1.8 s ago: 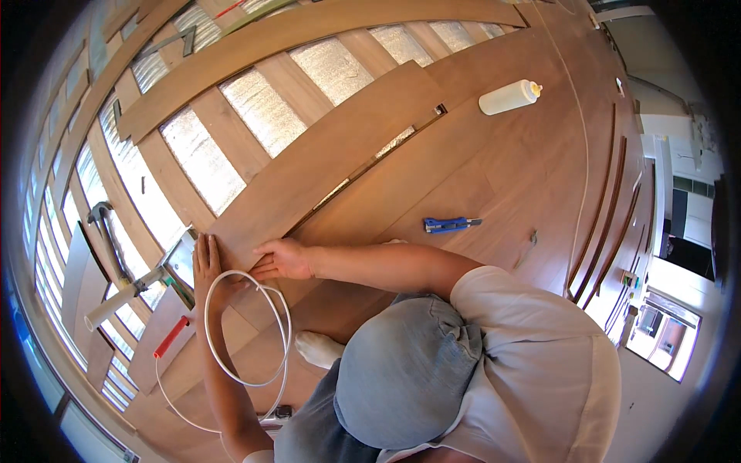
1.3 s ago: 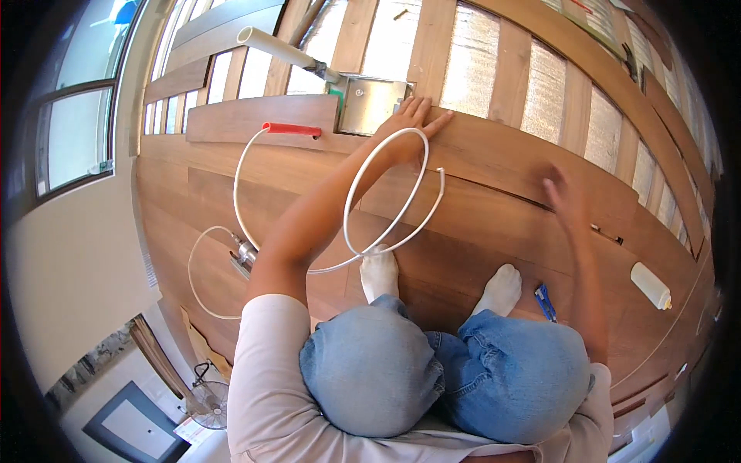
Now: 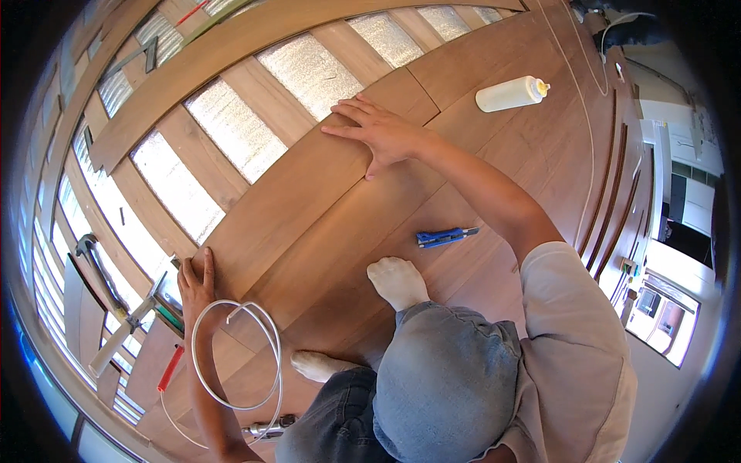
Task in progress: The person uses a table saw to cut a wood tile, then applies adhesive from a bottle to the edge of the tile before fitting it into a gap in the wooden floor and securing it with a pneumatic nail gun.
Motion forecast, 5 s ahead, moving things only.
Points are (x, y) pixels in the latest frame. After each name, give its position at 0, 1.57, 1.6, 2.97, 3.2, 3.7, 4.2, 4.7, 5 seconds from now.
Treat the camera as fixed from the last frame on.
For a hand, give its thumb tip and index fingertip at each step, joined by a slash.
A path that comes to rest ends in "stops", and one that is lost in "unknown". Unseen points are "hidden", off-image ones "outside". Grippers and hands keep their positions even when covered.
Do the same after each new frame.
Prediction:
notched wooden floor plank: (237, 255) (236, 245) (237, 244) (230, 256) (222, 265) (219, 271) (225, 266) (228, 269) (229, 260)
coiled white cable: (235, 359) (235, 359) (235, 359) (231, 376) (256, 406) (216, 380) stops
left hand: (233, 310)/(206, 250) (127, 385)/(124, 379) (130, 372)/(126, 367) (153, 324)/(146, 322) (165, 331)/(155, 327) (169, 327)/(156, 326) (152, 314)/(156, 314) (147, 295)/(158, 304) (148, 300)/(159, 308)
right hand: (371, 173)/(325, 130) (299, 192)/(267, 159) (297, 194)/(267, 161) (294, 353)/(278, 361) (318, 386)/(310, 392) (235, 212)/(227, 193) (242, 201)/(241, 188) (269, 142)/(298, 141) (253, 144)/(287, 144)

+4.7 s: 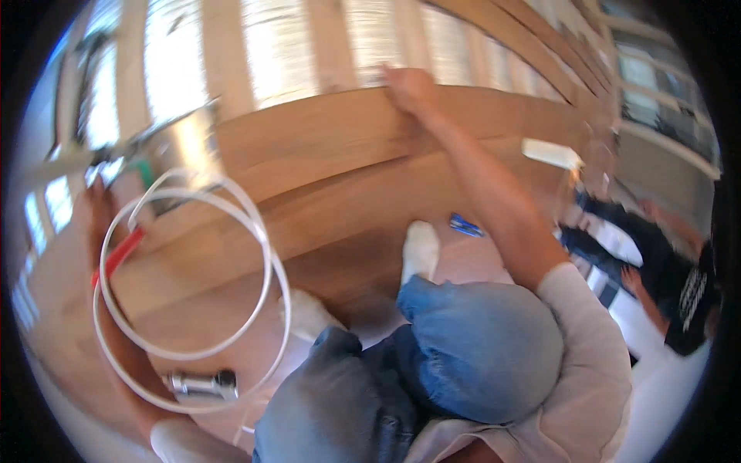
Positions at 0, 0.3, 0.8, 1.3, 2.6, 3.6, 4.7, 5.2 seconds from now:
notched wooden floor plank: (257, 159) (271, 148) stops
left hand: (124, 138)/(125, 161) (121, 145)/(122, 168) (109, 162)/(112, 184) (108, 158)/(111, 181) (110, 156)/(114, 175) (126, 178)/(120, 173) (117, 197)/(108, 187) (113, 196)/(104, 187)
right hand: (388, 70)/(400, 88) (388, 61)/(402, 84) (400, 61)/(414, 78) (418, 63)/(425, 79) (406, 70)/(412, 86) (403, 90)/(406, 89) (377, 94)/(383, 95) (375, 91)/(379, 95)

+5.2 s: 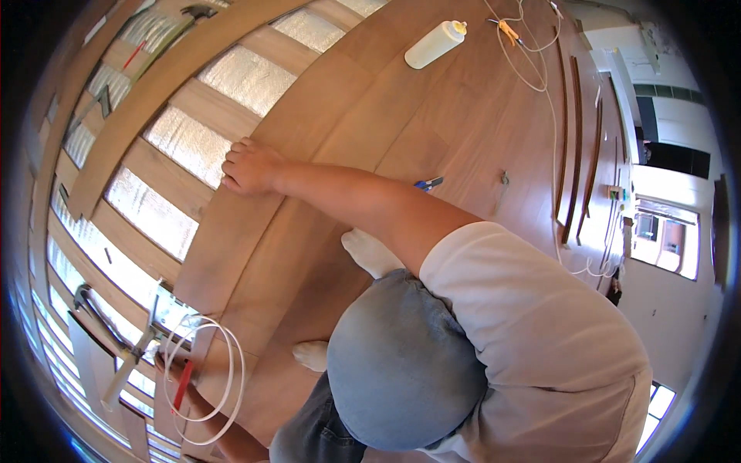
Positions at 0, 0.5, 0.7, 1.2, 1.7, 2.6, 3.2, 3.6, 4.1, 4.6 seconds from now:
notched wooden floor plank: (217, 270) (203, 281) (208, 274) (210, 277) (208, 283) (209, 283) (209, 283) (211, 280) (217, 277) (219, 265)
left hand: (168, 359)/(161, 358) (168, 358)/(162, 354) (166, 348)/(158, 344) (170, 353)/(160, 346) (170, 354)/(158, 348) (171, 352)/(160, 348) (171, 353)/(160, 348) (172, 352)/(160, 347) (175, 349)/(161, 345) (178, 341)/(161, 339)
right hand: (226, 180)/(236, 172) (241, 173)/(234, 160) (252, 164)/(238, 152) (261, 152)/(246, 143) (256, 158)/(242, 147) (261, 154)/(246, 143) (262, 157)/(246, 144) (265, 152)/(248, 141) stops

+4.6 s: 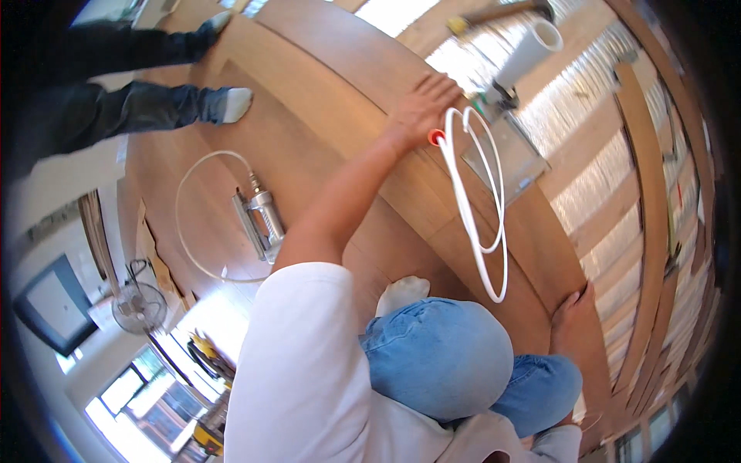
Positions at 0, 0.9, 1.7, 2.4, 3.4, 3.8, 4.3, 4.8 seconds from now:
notched wooden floor plank: (528, 231) (536, 225) (525, 224) (525, 221) (523, 219) (508, 215) stops
coiled white cable: (477, 199) (477, 199) (477, 199) (477, 199) (477, 199) (477, 199) (435, 228) (350, 185)
left hand: (452, 116)/(460, 89) (461, 80)/(447, 76) (440, 87)/(437, 70) (436, 83)/(434, 68) (430, 80)/(433, 67) (414, 108)/(415, 97) (447, 303)/(438, 293) (376, 202)/(366, 199)

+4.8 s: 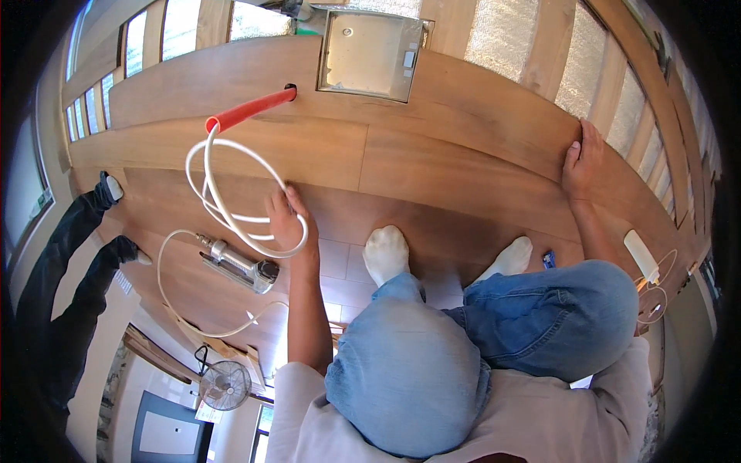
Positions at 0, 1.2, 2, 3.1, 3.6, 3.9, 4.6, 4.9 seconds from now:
coiled white cable: (243, 199) (216, 155) (218, 151) (216, 152) (214, 150) (215, 152) (216, 147) (216, 143)
left hand: (292, 188)/(285, 189) (264, 123)/(253, 101) (264, 122)/(253, 100) (266, 124)/(261, 109) stops

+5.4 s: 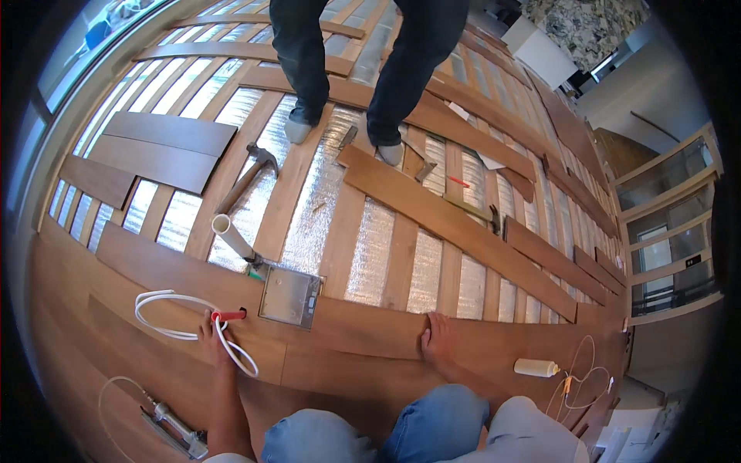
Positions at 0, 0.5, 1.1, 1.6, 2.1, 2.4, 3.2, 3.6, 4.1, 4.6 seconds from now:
coiled white cable: (195, 326) (193, 315) (193, 322) (190, 326) (177, 330) (166, 323) (178, 320) (174, 318) (182, 323) (182, 323)
left hand: (222, 328)/(217, 316) (224, 321)/(219, 305) (223, 323)/(218, 310) (221, 325)/(217, 310) (213, 320)/(206, 312) (208, 314)/(199, 303) stops
right hand: (428, 329)/(431, 311) (402, 332)/(400, 314) (326, 342)/(314, 325) (320, 338)/(311, 322) (439, 324)/(449, 309) (436, 330)/(443, 313) (439, 333)/(445, 321) stops

